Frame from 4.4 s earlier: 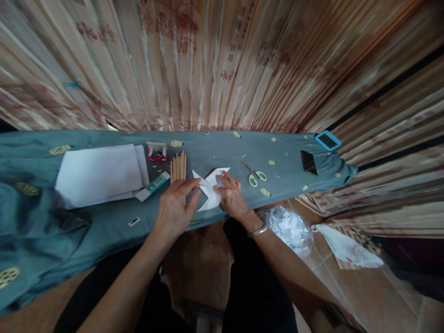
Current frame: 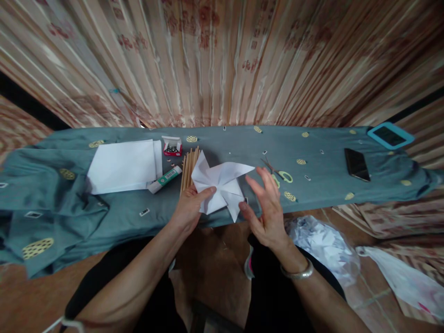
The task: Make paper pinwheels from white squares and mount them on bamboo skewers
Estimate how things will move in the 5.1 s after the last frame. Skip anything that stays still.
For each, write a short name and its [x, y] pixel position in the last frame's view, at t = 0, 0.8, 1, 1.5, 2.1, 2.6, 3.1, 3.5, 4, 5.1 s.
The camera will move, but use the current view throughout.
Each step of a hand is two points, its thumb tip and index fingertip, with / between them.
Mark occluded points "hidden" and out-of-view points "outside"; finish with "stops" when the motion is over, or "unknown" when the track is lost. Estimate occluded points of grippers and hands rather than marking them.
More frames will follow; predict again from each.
white paper pinwheel: [219, 186] [231, 192] stops
left hand: [223, 188]/[217, 181] [233, 196]/[226, 189] [234, 195]/[226, 188] [234, 195]/[228, 190] [235, 199]/[227, 194] [235, 200]/[229, 192] [236, 201]/[229, 194] [233, 200]/[228, 194] [236, 200]/[229, 192] [234, 197]/[228, 189]
right hand: [242, 204]/[247, 178] [229, 196]/[237, 178] [229, 194]/[236, 178] [231, 192]/[235, 180] [230, 194]/[231, 190] [233, 193]/[235, 185] [232, 196]/[236, 184] [232, 197]/[235, 186] [233, 196]/[235, 186] [235, 199]/[238, 188]

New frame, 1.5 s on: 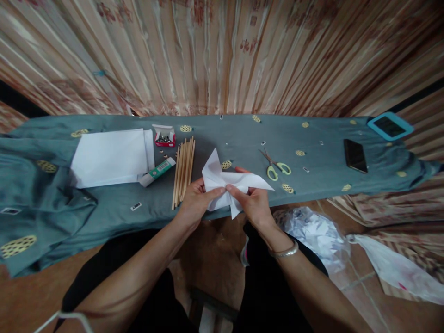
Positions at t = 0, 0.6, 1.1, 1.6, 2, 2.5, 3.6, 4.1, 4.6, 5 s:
right hand: [227, 185]/[232, 172] [227, 186]/[227, 183] [230, 185]/[232, 177] [228, 188]/[232, 176] [228, 189]/[231, 178] [229, 189]/[232, 178] [231, 192]/[234, 181] [231, 191]/[235, 186] [229, 192]/[230, 190] [229, 192]/[233, 178]

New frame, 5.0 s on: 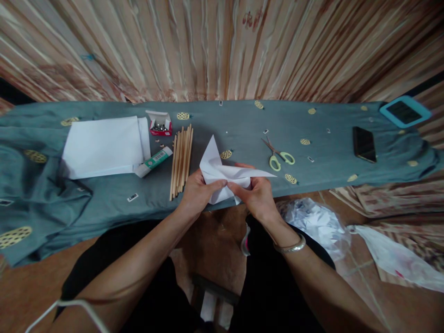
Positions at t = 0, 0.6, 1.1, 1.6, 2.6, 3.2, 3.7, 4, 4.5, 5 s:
white paper pinwheel: [228, 178] [227, 178] [226, 176] [194, 155] [24, 112] [61, 114] [165, 133] [179, 133] [178, 132] [168, 132]
small metal thumbtack: hidden hidden hidden hidden hidden [194, 152] [233, 165] [235, 167] [227, 163] [232, 159]
left hand: [230, 181]/[222, 174] [230, 183]/[222, 173] [229, 181]/[221, 170] [194, 156]/[187, 150] [30, 112]/[17, 110] [69, 114]/[62, 111] [170, 136]/[159, 134] [183, 135]/[171, 130] [184, 133]/[172, 139] [175, 132]/[163, 137]
right hand: [227, 183]/[232, 168] [227, 183]/[232, 168] [225, 184]/[230, 170] [242, 162]/[234, 159] [158, 147]/[160, 148] [191, 147]/[195, 155] [234, 168]/[232, 168] [237, 170]/[233, 168] [227, 165]/[226, 164] [235, 162]/[232, 161]

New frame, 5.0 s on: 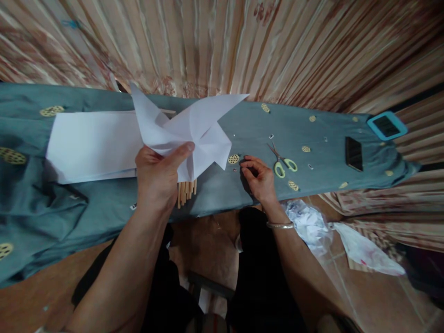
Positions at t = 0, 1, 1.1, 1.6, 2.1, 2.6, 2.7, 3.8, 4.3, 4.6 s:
white paper pinwheel: [191, 141] [194, 142] [194, 141] [196, 142] [211, 154] [235, 163] [236, 163] [233, 166] stops
small metal thumbtack: [241, 165] [237, 166] [239, 165] [237, 168] [250, 172] [246, 175] [244, 173] [238, 171] stops
left hand: [200, 141]/[184, 146] [199, 144]/[186, 148] [199, 143]/[186, 147] [202, 141]/[188, 149] [215, 155]/[204, 151] [242, 167]/[233, 160] [242, 168]/[234, 163] [240, 171]/[230, 162] [239, 171]/[232, 165] [238, 173]/[232, 166]
right hand: [244, 168]/[240, 166] [239, 166]/[238, 168] [240, 166]/[239, 167] [238, 169]/[237, 169] [251, 175]/[248, 172] [249, 177]/[245, 176] [247, 176]/[243, 175] [239, 176]/[238, 175] stops

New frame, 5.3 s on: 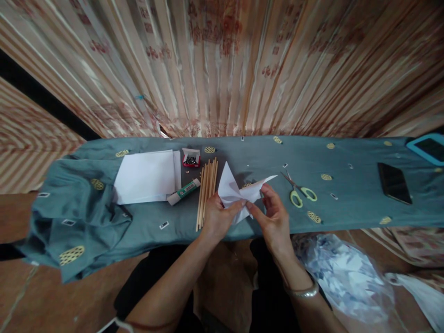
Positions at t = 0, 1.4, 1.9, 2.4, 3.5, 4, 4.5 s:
left hand: [247, 200]/[241, 193] [247, 204]/[240, 191] [248, 203]/[238, 187] stops
right hand: [247, 203]/[258, 189] [248, 208]/[248, 203] stops

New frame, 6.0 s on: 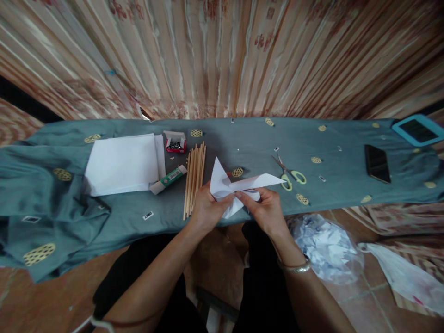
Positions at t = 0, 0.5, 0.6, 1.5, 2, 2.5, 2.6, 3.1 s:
white paper pinwheel: [234, 189] [249, 193] [252, 197] [263, 203] [258, 205] [255, 203] [257, 203] [250, 183]
bamboo skewer: hidden hidden hidden hidden [200, 161] [216, 164] [220, 165] [228, 169]
bamboo skewer: hidden hidden hidden [203, 175] [207, 175] [215, 171] stops
left hand: [236, 195]/[230, 178] [204, 175]/[203, 165] [199, 175]/[201, 165] [205, 171]/[206, 160] [206, 173]/[208, 169] [209, 172]/[214, 167] [215, 173]/[219, 169] [222, 182]/[220, 191]
right hand: [237, 194]/[236, 192] [257, 198]/[251, 194] [259, 201]/[253, 196] [270, 204]/[264, 198] [266, 205]/[258, 198] [261, 203]/[252, 195] [262, 202]/[252, 195] [266, 184]/[255, 175]

